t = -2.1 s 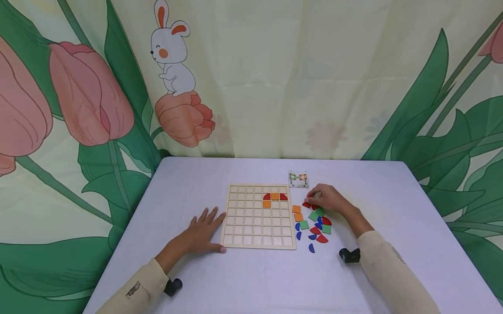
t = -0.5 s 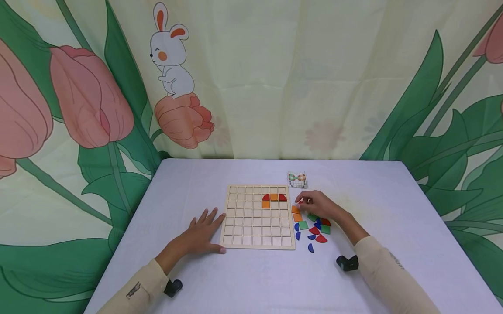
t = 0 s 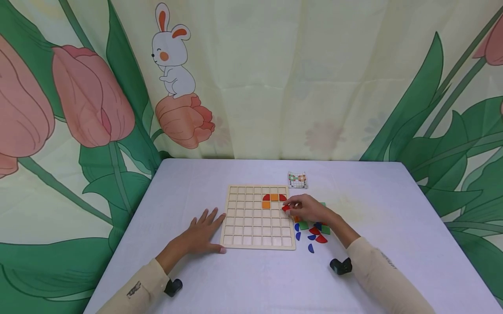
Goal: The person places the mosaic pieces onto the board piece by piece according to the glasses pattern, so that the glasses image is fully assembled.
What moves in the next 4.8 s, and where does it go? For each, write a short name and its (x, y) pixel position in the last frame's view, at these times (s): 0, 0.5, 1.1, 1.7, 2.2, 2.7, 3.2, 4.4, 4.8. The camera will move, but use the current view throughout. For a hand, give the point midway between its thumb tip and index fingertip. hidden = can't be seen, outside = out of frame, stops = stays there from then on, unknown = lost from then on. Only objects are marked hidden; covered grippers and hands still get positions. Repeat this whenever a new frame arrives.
red quarter-circle piece: (286, 208) (273, 212) (267, 213) stops
right hand: (287, 211) (275, 216) (268, 216) (269, 215) (271, 215) (271, 214) (281, 208) (295, 211) (297, 211)

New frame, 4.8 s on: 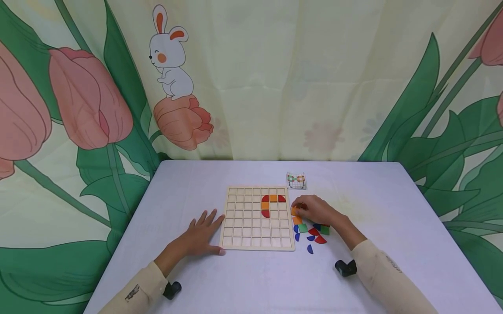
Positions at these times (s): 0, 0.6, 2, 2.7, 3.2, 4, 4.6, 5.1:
orange square piece: (295, 211) (296, 210) (281, 211) (273, 213) stops
right hand: (296, 212) (296, 211) (283, 213) (275, 216) (276, 216) (276, 216) (294, 205) (308, 204)

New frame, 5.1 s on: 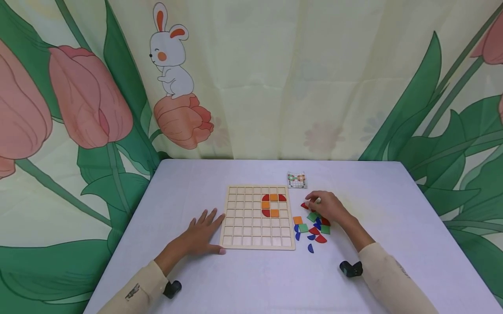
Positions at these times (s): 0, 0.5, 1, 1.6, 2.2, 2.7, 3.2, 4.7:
red quarter-circle piece: (305, 205) (305, 205) (307, 208) (307, 205) (301, 208) (295, 211) (289, 210) (285, 210)
right hand: (308, 204) (308, 206) (310, 210) (306, 208) (300, 212) (294, 214) (287, 213) (285, 214)

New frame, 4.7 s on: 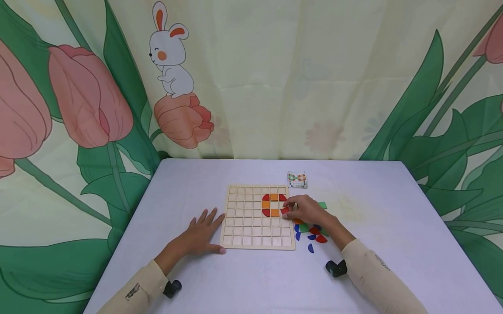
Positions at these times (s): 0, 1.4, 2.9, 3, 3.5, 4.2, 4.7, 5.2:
orange square piece: (298, 221) (298, 221) (298, 221) (298, 220) (298, 222) (300, 221) (300, 214) (295, 209)
right hand: (285, 214) (286, 214) (297, 216) (298, 218) (298, 224) (298, 224) (298, 218) (295, 212)

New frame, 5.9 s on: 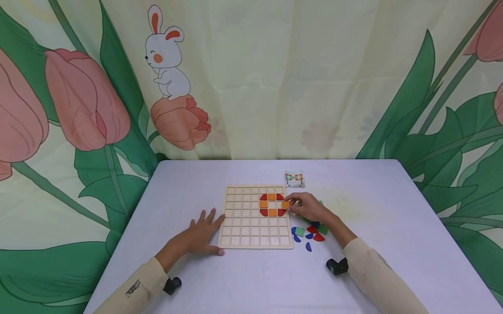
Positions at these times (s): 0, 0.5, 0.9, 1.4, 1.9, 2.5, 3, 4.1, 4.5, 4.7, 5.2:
right hand: (288, 206) (286, 205) (285, 205) (283, 206) (284, 206) (298, 208) (299, 230) (299, 232) (302, 234) (303, 234) (300, 229)

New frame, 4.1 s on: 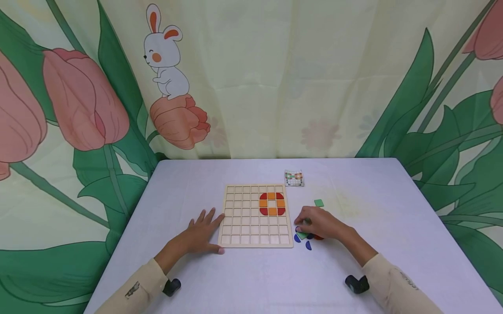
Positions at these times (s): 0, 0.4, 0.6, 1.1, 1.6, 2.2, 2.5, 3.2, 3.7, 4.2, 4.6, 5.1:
blue semicircle piece: (298, 229) (300, 227) (301, 227) (300, 225) (292, 220) (284, 219) stops
right hand: (299, 230) (301, 233) (302, 233) (300, 228) (291, 224) (282, 223) (280, 223) (285, 223) (284, 222) (287, 222) (297, 239) (297, 240)

